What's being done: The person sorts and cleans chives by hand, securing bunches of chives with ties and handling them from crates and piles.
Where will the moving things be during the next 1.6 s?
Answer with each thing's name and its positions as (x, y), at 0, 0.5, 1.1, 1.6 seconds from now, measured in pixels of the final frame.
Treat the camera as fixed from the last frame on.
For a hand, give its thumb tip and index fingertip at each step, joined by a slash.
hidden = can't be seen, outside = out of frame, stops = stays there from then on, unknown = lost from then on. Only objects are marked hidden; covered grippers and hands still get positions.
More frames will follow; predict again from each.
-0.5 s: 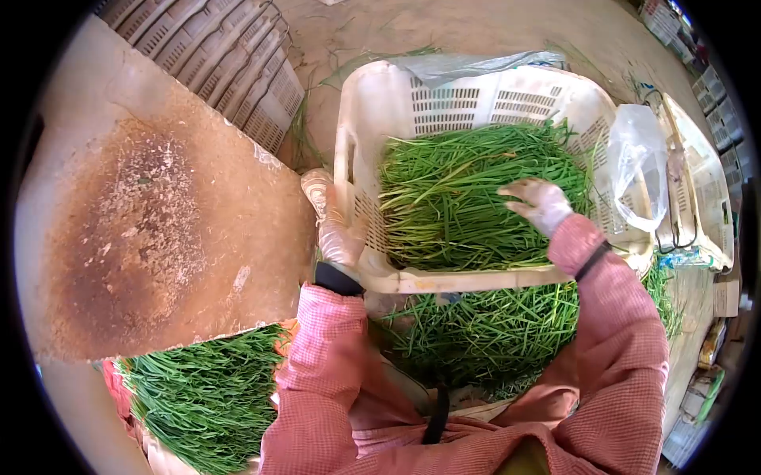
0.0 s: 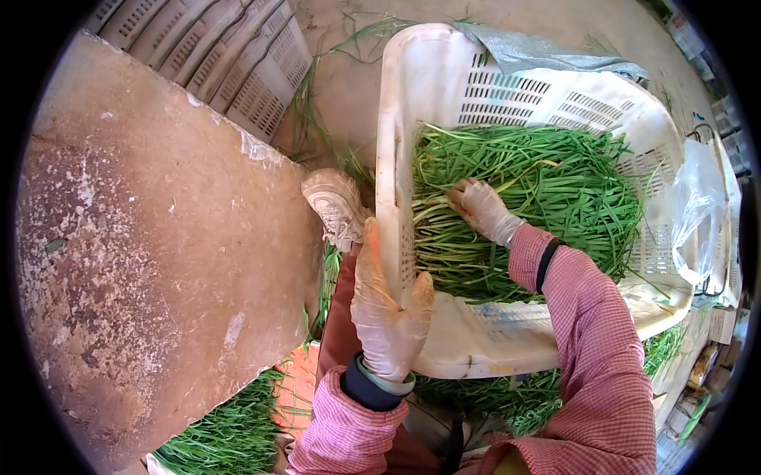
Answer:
bunch of green chives: hidden (489, 179) (459, 191) (482, 147)
left hand: (423, 280)/(374, 230) (415, 285)/(371, 236) (412, 288)/(367, 242) (467, 222)/(454, 195)
right hand: (459, 213)/(456, 202) (468, 171)/(467, 159) (450, 202)/(450, 187) (459, 148)/(462, 133)

